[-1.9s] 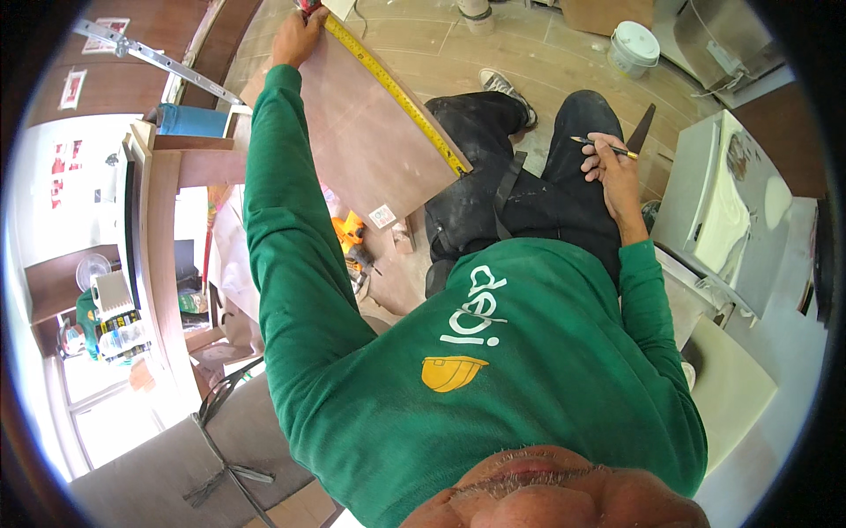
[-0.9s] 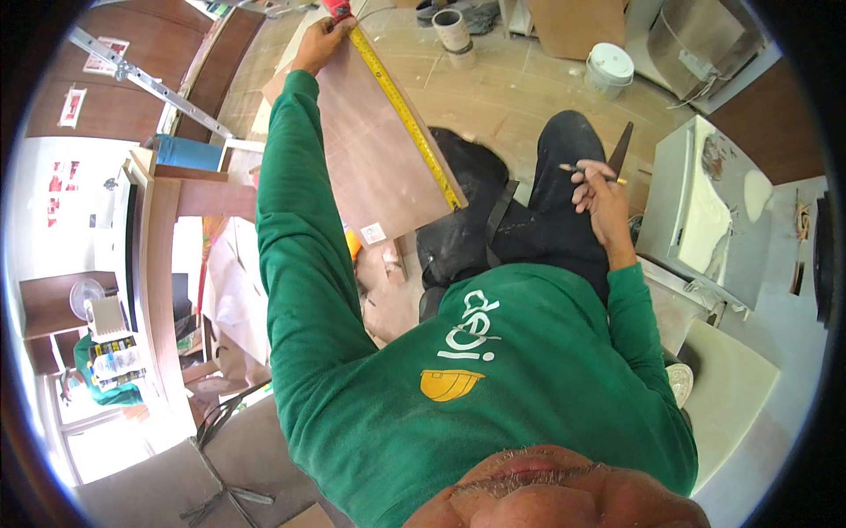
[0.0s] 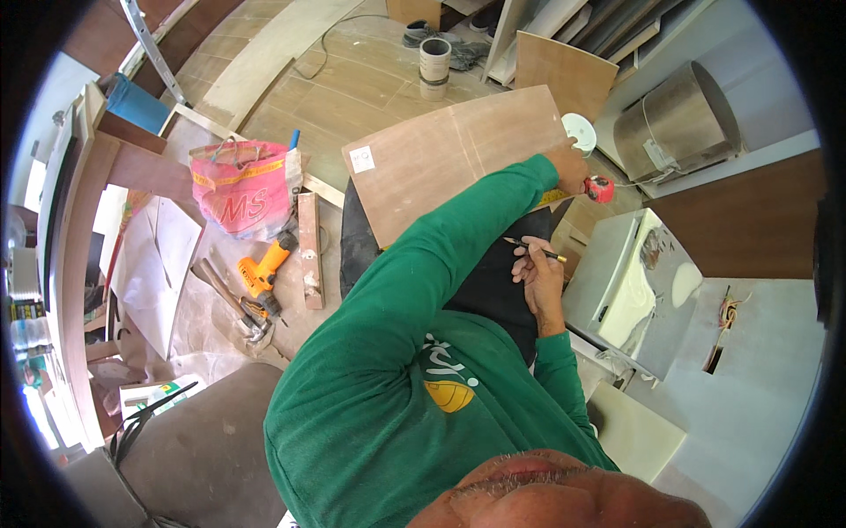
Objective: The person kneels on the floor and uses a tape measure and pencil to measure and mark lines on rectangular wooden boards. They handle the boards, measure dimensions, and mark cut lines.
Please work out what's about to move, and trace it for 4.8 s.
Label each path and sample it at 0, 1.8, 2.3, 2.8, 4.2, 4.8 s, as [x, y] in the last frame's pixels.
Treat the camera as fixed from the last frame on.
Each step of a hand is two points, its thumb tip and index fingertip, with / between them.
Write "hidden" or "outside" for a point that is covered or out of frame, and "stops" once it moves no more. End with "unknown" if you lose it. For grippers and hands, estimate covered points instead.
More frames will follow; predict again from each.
thin plywood board with white sticker: [456, 161] [444, 167] [457, 168] [463, 169] [451, 215] [450, 216]
red tape measure with yellow blade: [599, 190] [535, 213] [601, 268] [581, 205] hidden hidden
left hand: [580, 188]/[575, 177] [333, 148]/[326, 148] [337, 147]/[334, 134] [339, 144]/[341, 123] [327, 186]/[334, 181] [327, 189]/[332, 186]
right hand: [536, 245]/[525, 240] [529, 192]/[548, 177] [621, 237]/[598, 241] [578, 173]/[576, 188] [564, 236]/[562, 246] [561, 237]/[556, 241]

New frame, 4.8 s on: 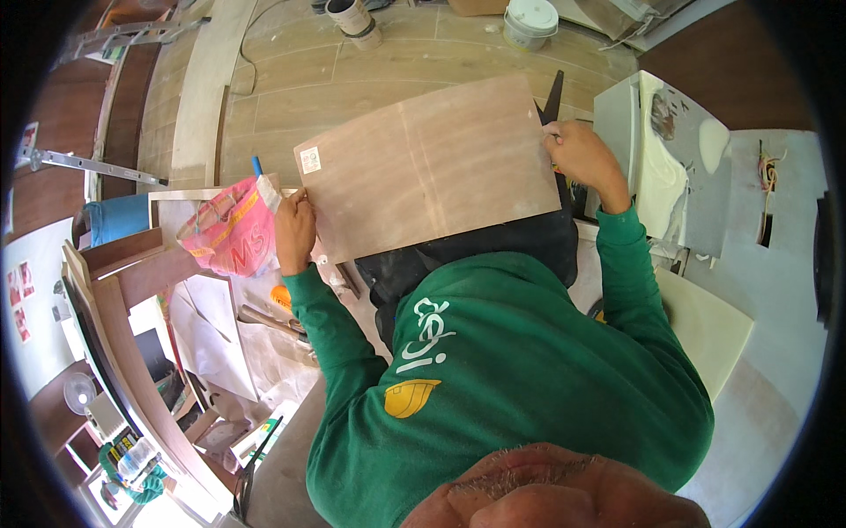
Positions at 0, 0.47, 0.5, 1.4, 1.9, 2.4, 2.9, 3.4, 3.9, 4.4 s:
left hand: [302, 201]/[308, 192] [367, 156]/[348, 135] [374, 153]/[355, 132] unknown

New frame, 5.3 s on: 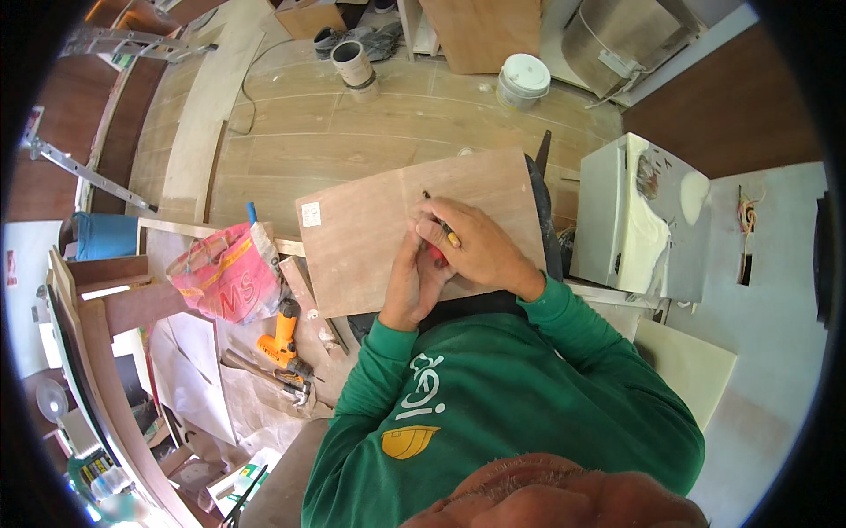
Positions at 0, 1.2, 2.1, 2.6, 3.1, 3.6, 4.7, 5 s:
thin plywood board with white sticker: [416, 231] [423, 234] [417, 238] [304, 265] [260, 299] [245, 291] stops
red tape measure with yellow blade: [436, 252] hidden [275, 384] stops
black pencil with yellow end: [442, 222] [527, 160] [521, 149] [467, 163] [412, 181] [324, 340] hidden hidden
left hand: [415, 225]/[443, 209] [265, 343]/[248, 334] [325, 306]/[341, 304] [273, 330]/[285, 293] [234, 328]/[241, 320] [304, 335]/[302, 321] [369, 171]/[360, 151] [438, 169]/[435, 154]
right hand: [431, 224]/[428, 202] [509, 170]/[517, 148] [508, 157]/[511, 132] [332, 184]/[340, 174] [394, 184]/[394, 182] [327, 350]/[330, 339] [504, 104]/[511, 97] outside

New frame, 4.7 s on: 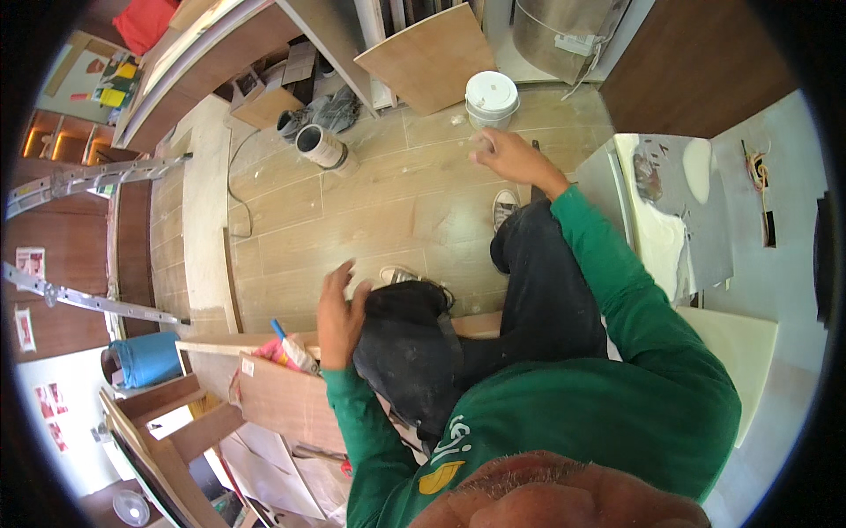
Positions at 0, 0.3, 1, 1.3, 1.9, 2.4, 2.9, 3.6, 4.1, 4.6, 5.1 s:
thick paint-stained plywood board: hidden hidden hidden hidden hidden outside [445, 270] [359, 235] [355, 244] [370, 236] [369, 261]
left hand: [367, 282]/[352, 263] [436, 235]/[428, 219] [427, 234]/[418, 222] [425, 235]/[417, 223] [435, 223]/[426, 212] [453, 208]/[442, 189] [368, 238]/[401, 215] [319, 264]/[319, 229] [285, 286]/[292, 236] [299, 271]/[313, 237] [298, 278]/[315, 233]
right hand: [475, 156]/[480, 140] [421, 34]/[419, 17] outside [400, 12]/[412, 9] outside unknown

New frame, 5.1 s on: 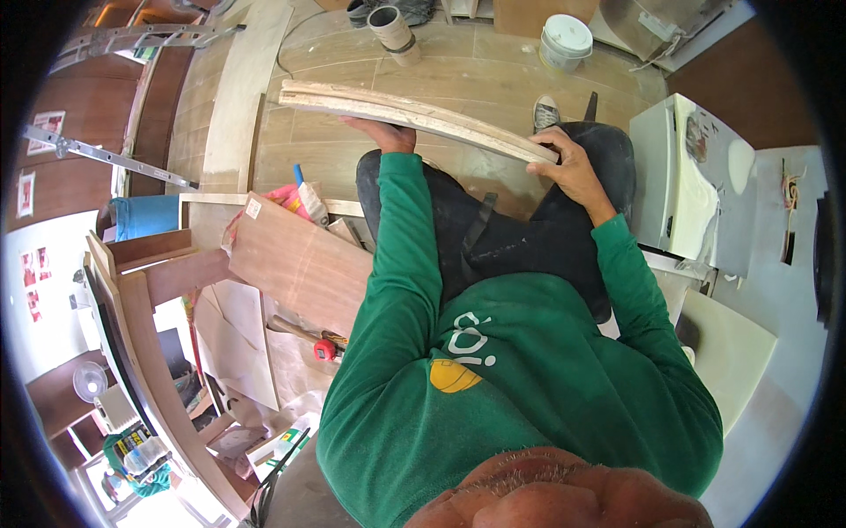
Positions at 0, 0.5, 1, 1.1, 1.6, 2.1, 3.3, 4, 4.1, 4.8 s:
thick paint-stained plywood board: [416, 116] [412, 134] [469, 102] [473, 103] [479, 133] [482, 136] [492, 142] [504, 153] [510, 147] [524, 135]
left hand: [335, 123]/[364, 89] [359, 114]/[376, 105] [406, 102]/[412, 94] [411, 106]/[418, 96] [429, 116]/[446, 111] [487, 84]/[486, 88] [493, 81]/[492, 97] [503, 134]/[509, 139] [531, 183]/[534, 187] [285, 331]/[276, 334]
right hand: [530, 169]/[533, 143] [521, 174]/[523, 155] [515, 88]/[521, 74] [517, 77]/[518, 65] [515, 85]/[508, 91] [490, 97]/[502, 96] [499, 96]/[506, 97] [506, 118]/[526, 118] [526, 121]/[550, 113] [542, 104]/[562, 97]

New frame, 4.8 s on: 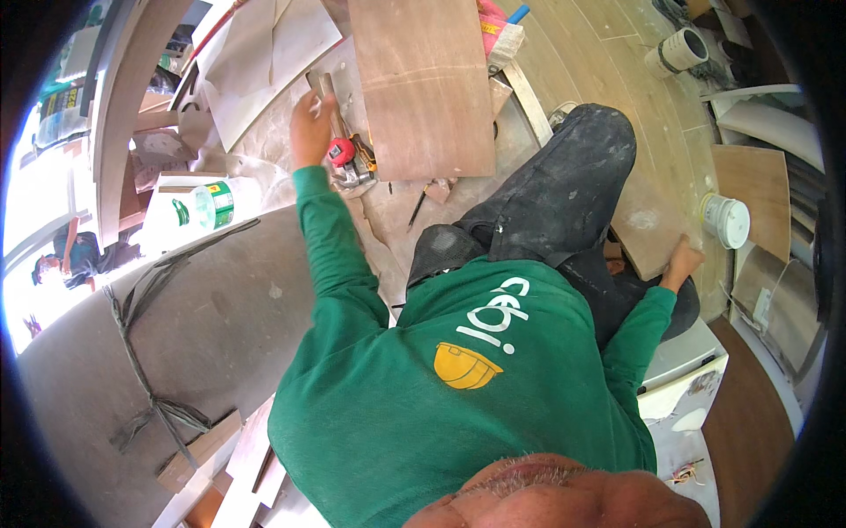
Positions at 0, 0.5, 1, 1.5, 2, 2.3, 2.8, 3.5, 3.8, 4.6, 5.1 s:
thick paint-stained plywood board: [650, 222] [634, 216] [672, 199] [682, 215] [611, 143] [602, 141] [601, 134] [610, 136] [670, 133] [698, 188] [667, 161]
left hand: [338, 95]/[322, 87] [367, 106]/[365, 95] [359, 99]/[354, 90] [646, 98]/[684, 118] [629, 88]/[662, 81] [629, 91]/[660, 77] [632, 91]/[658, 75] [636, 91]/[672, 93] [569, 38]/[619, 42] [697, 161]/[697, 132] [659, 152]/[662, 130]
right hand: [684, 234]/[693, 248] [677, 238]/[684, 249] [712, 258]/[718, 260] [653, 360]/[670, 366] [635, 296]/[646, 270] [628, 298]/[641, 272] [630, 293]/[645, 266] [685, 167]/[671, 169] [739, 196]/[722, 190] [698, 230]/[695, 220] [694, 235]/[691, 230]

